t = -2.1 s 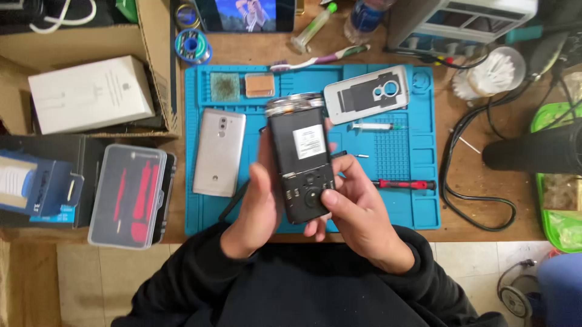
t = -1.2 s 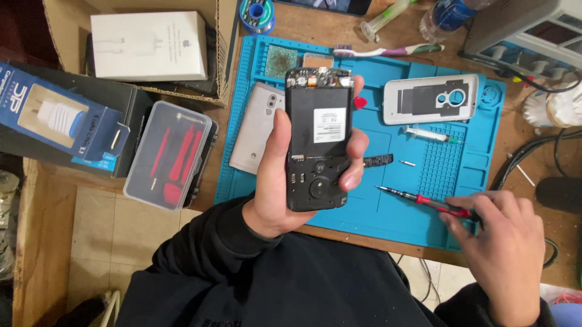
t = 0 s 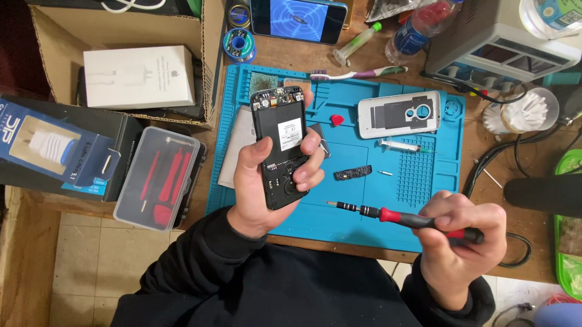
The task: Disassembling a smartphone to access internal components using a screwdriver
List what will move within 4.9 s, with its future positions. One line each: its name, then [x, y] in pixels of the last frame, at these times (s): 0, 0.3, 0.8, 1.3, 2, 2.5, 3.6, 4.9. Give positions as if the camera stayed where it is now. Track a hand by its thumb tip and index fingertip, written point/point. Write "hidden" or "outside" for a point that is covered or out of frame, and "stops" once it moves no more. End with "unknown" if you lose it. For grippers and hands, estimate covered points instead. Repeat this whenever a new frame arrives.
opened black smartphone: [281, 147] [287, 141] [304, 148] [309, 151] [298, 149] [296, 153] [285, 165] [294, 170]
red and black screwdriver: [406, 220] [415, 211] [395, 223] [381, 223] [381, 230] [396, 241] [449, 230] [435, 221]
left hand: [269, 143]/[310, 101] [275, 134]/[315, 92] [290, 137]/[335, 102] [297, 142]/[340, 107] [304, 154]/[311, 108] [286, 142]/[326, 108] [263, 152]/[309, 110] [275, 154]/[320, 126]
right hand: [427, 230]/[450, 225] [452, 227]/[461, 213] [426, 232]/[451, 226] [400, 227]/[427, 227] [407, 263]/[405, 228] [441, 262]/[432, 237] [500, 238]/[481, 241] [477, 241]/[485, 230]

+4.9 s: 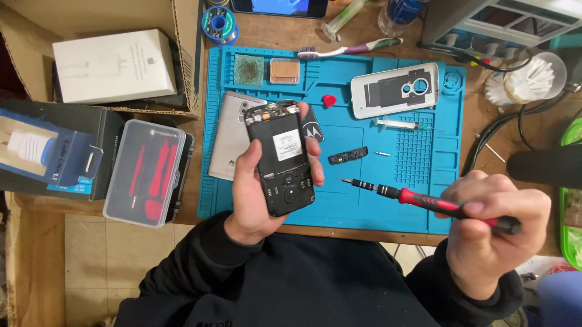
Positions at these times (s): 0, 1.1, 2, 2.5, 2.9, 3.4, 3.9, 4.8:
opened black smartphone: [280, 158] [282, 162] [273, 158] [268, 154] [271, 154] stops
red and black screwdriver: [429, 203] [438, 235] [428, 230] [412, 224] [388, 217] [370, 201] [372, 208] [388, 233]
left hand: [257, 142]/[306, 110] [228, 144]/[306, 101] [224, 151]/[295, 99] [228, 150]/[289, 100] [246, 160]/[290, 104] [259, 154]/[290, 100] [248, 145]/[293, 103] [243, 143]/[302, 107]
right hand: [471, 223]/[481, 209] [489, 251]/[498, 235] [476, 246]/[486, 229] [444, 233]/[471, 226] [431, 259]/[409, 218] [391, 212]/[388, 201] [385, 210]/[396, 206] [400, 245]/[414, 238]

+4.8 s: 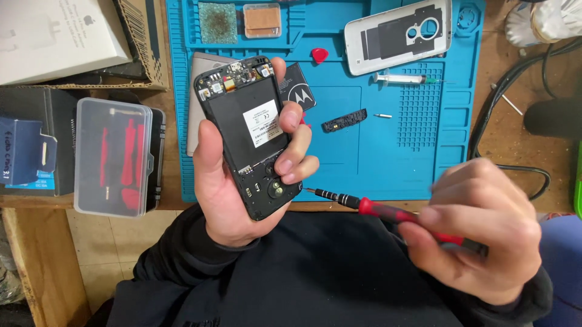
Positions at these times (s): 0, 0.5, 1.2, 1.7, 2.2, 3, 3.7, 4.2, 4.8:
opened black smartphone: [247, 138] [243, 135] [245, 134] [242, 132] [239, 131] [237, 130] [230, 129] stops
red and black screwdriver: [391, 214] [389, 215] [394, 212] [386, 195] [386, 187] [383, 181] stops
left hand: [206, 127]/[281, 71] [198, 127]/[275, 69] [204, 128]/[277, 68] [203, 124]/[266, 67] [198, 127]/[263, 60] [196, 125]/[259, 60] [186, 125]/[250, 51] [178, 126]/[246, 50] [179, 129]/[245, 54]
right hand: [404, 229]/[421, 219] [400, 229]/[418, 225] [406, 225]/[434, 215] [415, 250]/[424, 187] [402, 197]/[436, 178] [410, 183]/[417, 169] [413, 187]/[424, 161] [416, 201]/[424, 158] [406, 201]/[441, 142]

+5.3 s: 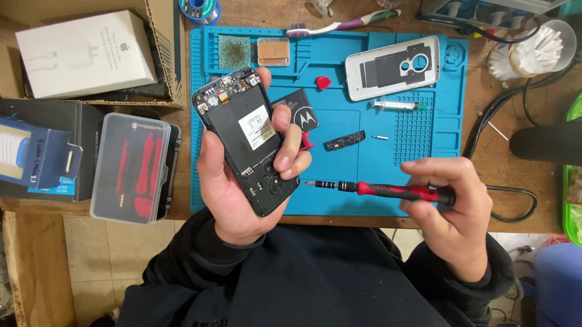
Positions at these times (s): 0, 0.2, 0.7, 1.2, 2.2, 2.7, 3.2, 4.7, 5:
opened black smartphone: [246, 142] [247, 141] [245, 142] [244, 143] [246, 144] [245, 141] [258, 165] [321, 192] [322, 193]
red and black screwdriver: [380, 190] [382, 191] [380, 190] [378, 192] [379, 192] [384, 190] [432, 169] [381, 165] [376, 164]
left hand: [209, 137]/[264, 76] [211, 136]/[267, 78] [209, 137]/[266, 76] [208, 137]/[265, 78] [213, 140]/[267, 81] [209, 137]/[266, 76] [255, 194]/[257, 102] [308, 219]/[296, 167] [252, 185]/[230, 175]
right hand: [409, 202]/[412, 168] [402, 201]/[423, 169] [415, 218]/[422, 165] [409, 195]/[406, 174] [406, 198]/[409, 175] [407, 201]/[421, 176] [476, 174]/[465, 168] [376, 185]/[388, 170] [375, 183]/[385, 168]

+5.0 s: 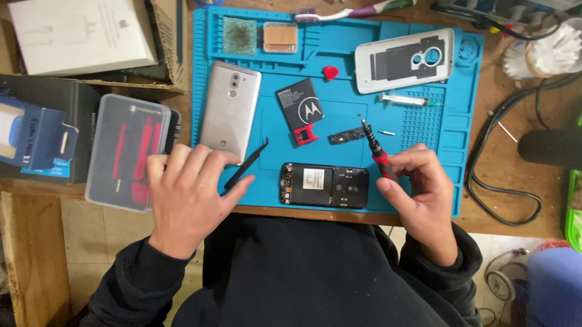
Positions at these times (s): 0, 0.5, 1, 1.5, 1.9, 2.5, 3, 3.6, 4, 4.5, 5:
red and black screwdriver: [382, 160] [384, 156] [377, 162] [371, 173] [370, 172] [370, 171] [372, 170] [373, 171] [376, 171] stops
black curved tweezers: [246, 165] [254, 168] [272, 155] [283, 158] [304, 161] [305, 161] [304, 160] [308, 162] [309, 163] [314, 166] [315, 165]
left hand: [253, 175]/[231, 163] [261, 164]/[248, 165] [286, 156]/[295, 141] [296, 160]/[305, 148] [310, 172]/[312, 154] [311, 171]/[313, 156] [309, 170]/[311, 155] [314, 174]/[316, 156] [313, 174]/[315, 156] [317, 176]/[318, 158] [320, 177]/[320, 160]
right hand: [380, 179]/[391, 164] [394, 174]/[392, 159] [383, 173]/[391, 160] [383, 184]/[387, 169] [382, 183]/[386, 168] [380, 181]/[384, 167] [381, 181]/[386, 167] [382, 179]/[390, 168] [380, 175]/[394, 174] [384, 171]/[399, 179] [386, 171]/[400, 180]

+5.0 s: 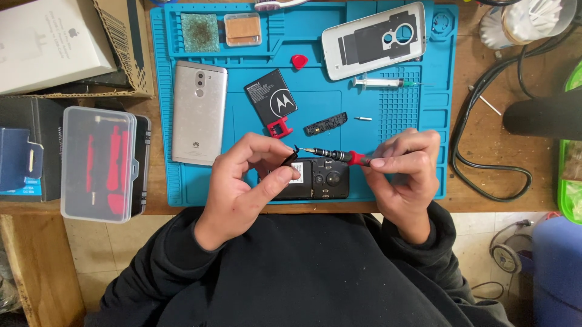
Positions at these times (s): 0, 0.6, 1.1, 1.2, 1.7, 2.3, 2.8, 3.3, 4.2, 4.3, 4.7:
red and black screwdriver: [356, 158] [356, 159] [393, 137] [389, 136] [384, 136] [470, 163] [447, 183] [406, 204] [447, 175] [429, 173] [360, 161]
black curved tweezers: [287, 159] [288, 159] [248, 138] [244, 136] [238, 134] [255, 140] stops
left hand: [291, 171]/[291, 153] [291, 169]/[292, 154] [262, 133]/[265, 129] [255, 132]/[259, 130] [247, 132]/[248, 126] [281, 197]/[263, 152] [286, 196]/[267, 156] [286, 194]/[267, 153] [286, 189]/[266, 149] [286, 190]/[267, 149] [282, 195]/[264, 157]
right hand: [363, 158]/[377, 165] [363, 157]/[377, 166] [391, 140]/[414, 150] [388, 140]/[411, 148] [383, 139]/[405, 144] [510, 181]/[519, 172] [494, 191]/[499, 185] [410, 205]/[435, 213] [481, 196]/[473, 178] [482, 197]/[445, 185] [332, 194]/[349, 137]

